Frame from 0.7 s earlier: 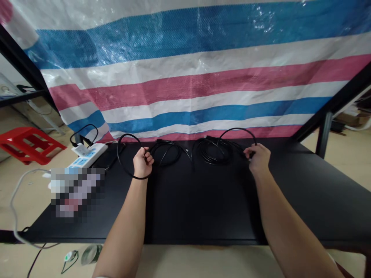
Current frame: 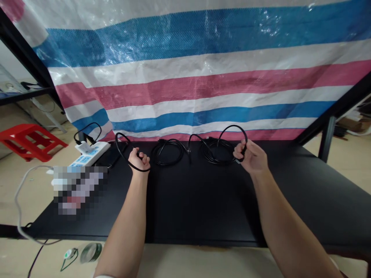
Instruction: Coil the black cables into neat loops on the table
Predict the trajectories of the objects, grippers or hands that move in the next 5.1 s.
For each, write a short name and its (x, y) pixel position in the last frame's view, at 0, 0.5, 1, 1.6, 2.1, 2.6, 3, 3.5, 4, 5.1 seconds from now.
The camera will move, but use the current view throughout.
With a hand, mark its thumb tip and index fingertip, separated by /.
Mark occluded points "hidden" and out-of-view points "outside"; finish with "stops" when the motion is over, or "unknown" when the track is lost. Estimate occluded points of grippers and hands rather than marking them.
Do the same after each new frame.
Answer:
black cable: (190, 145) (189, 134) (201, 141) (198, 156) (181, 152) (164, 149) (163, 150) (168, 150) stops
black cable: (218, 152) (218, 152) (218, 152) (218, 152) (218, 152) (218, 152) (218, 152) (218, 152) (218, 150) (210, 146)
left hand: (136, 147)/(137, 149) (141, 146)/(141, 149) (159, 143)/(160, 152) (177, 148)/(180, 158) (168, 148)/(166, 145) (158, 155)/(153, 146) (174, 163)/(175, 158) (174, 162)/(177, 157) (171, 152)/(168, 150) (173, 151)/(175, 150)
right hand: (243, 141)/(241, 146) (236, 137)/(232, 145) (220, 140)/(228, 148) (227, 146)/(210, 158) (192, 153)/(193, 159) (176, 149)/(177, 153) (176, 148)/(182, 148) (228, 147)/(229, 148) (234, 149)/(230, 151) (252, 142)/(250, 144)

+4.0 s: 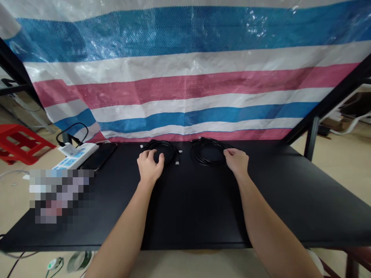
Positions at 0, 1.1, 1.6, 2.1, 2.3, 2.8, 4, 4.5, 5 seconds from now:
black cable: (209, 151) (200, 147) (183, 145) (193, 141) (192, 142) (186, 145) (192, 162) (182, 154) (157, 150)
left hand: (161, 154)/(158, 151) (163, 152)/(165, 152) (152, 146)/(152, 152) (129, 148)/(127, 153) (124, 151)/(122, 155) (131, 149)/(131, 151) (175, 151)/(171, 167) (165, 149)/(168, 155) (146, 152)/(145, 146)
right hand: (224, 150)/(221, 151) (241, 143)/(240, 144) (233, 156)/(231, 154) (262, 149)/(268, 150) (272, 142)/(266, 152) (220, 148)/(240, 145) (211, 143)/(208, 161) (191, 152)/(193, 164) (172, 148)/(174, 153)

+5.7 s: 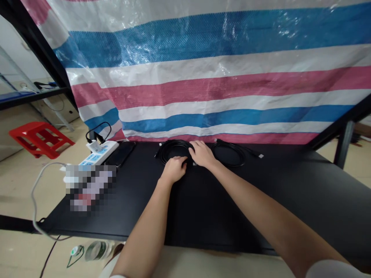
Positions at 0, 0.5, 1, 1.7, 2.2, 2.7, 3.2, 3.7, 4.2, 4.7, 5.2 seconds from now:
black cable: (176, 151) (182, 152) (187, 154) stops
black cable: (230, 154) (229, 152) (228, 152) (238, 154) (231, 157) (226, 156) (222, 164) (224, 148) (219, 145) (217, 146) (224, 161)
left hand: (187, 166)/(191, 162) (188, 163)/(192, 161) (186, 163)/(189, 164) (190, 164)/(189, 160) (206, 163)/(208, 156) (187, 145)/(183, 157) (191, 146)/(190, 157) (149, 144)/(151, 151) (165, 143)/(168, 149) (187, 145)/(186, 155) (203, 153)/(198, 167)
right hand: (191, 148)/(188, 143) (239, 149)/(236, 148) (241, 156)/(241, 156) (254, 146)/(257, 147) (242, 155)/(240, 152) (272, 149)/(270, 146) (242, 157)/(242, 159) (305, 147)/(296, 157) (252, 145)/(261, 152) (230, 154)/(244, 154) (255, 142)/(243, 161)

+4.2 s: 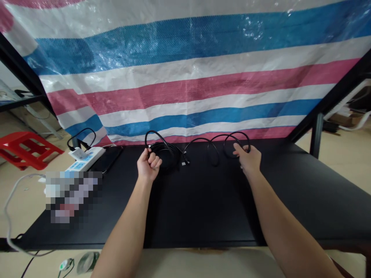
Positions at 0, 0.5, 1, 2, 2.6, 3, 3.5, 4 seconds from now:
black cable: hidden hidden hidden hidden hidden (164, 160) (190, 160) (214, 155)
black cable: hidden hidden hidden hidden hidden (164, 159) (190, 158) (214, 153)
black cable: (165, 157) (165, 157) (165, 157) hidden hidden (162, 158) (188, 158) (213, 153)
black cable: (200, 145) (198, 146) (204, 160) (176, 154) (162, 155) (164, 157) (190, 156) (214, 152)
left hand: (147, 147)/(149, 152) (167, 147)/(167, 157) (183, 154)/(179, 168) (162, 152)/(160, 145) (147, 156)/(151, 151) (148, 156)/(150, 155) (149, 152)/(150, 155) (151, 156)/(152, 156)
right hand: (231, 143)/(241, 148) (211, 152)/(225, 152) (231, 140)/(222, 159) (185, 153)/(187, 159) (170, 149)/(171, 144) (171, 156)/(171, 148) (202, 155)/(198, 150) (223, 143)/(223, 141)

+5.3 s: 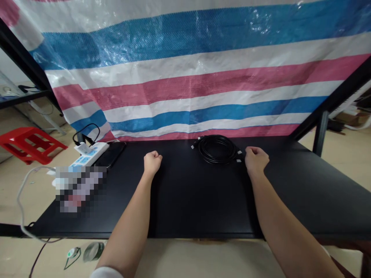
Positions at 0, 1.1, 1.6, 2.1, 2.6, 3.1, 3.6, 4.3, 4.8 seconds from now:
black cable: (217, 148) (216, 148) (216, 144) (212, 144) (194, 141) (188, 148) (192, 137) (187, 146) (175, 146)
left hand: (158, 158)/(154, 160) (161, 155)/(155, 159) (174, 153)/(170, 153) (184, 156)/(185, 155) (155, 146)/(153, 149) (142, 150)/(142, 151) (132, 157)/(129, 157) (135, 152)/(136, 152) (135, 152)/(136, 152)
right hand: (247, 150)/(244, 149) (230, 148)/(232, 148) (232, 142)/(233, 141) (247, 137)/(239, 142) (237, 144)/(234, 146) (228, 150)/(229, 143) (257, 134)/(249, 142) (236, 154)/(236, 148) (194, 152)/(200, 147)

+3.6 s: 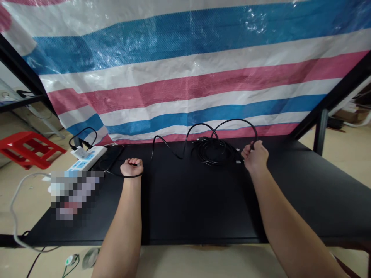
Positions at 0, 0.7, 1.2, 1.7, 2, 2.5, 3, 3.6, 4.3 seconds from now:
black cable: (190, 139) (185, 149) (173, 148) (187, 139) (189, 141) (190, 144) (197, 149) (172, 160) (168, 160)
left hand: (129, 161)/(126, 161) (132, 155)/(133, 155) (132, 156)/(133, 156) (140, 149)/(142, 151) (151, 148)/(152, 152) (168, 148)/(166, 158) (177, 149)/(178, 155) (159, 154)/(159, 152) (165, 165)/(169, 161)
right hand: (256, 135)/(248, 143) (235, 157)/(234, 150) (193, 155)/(198, 149) unknown

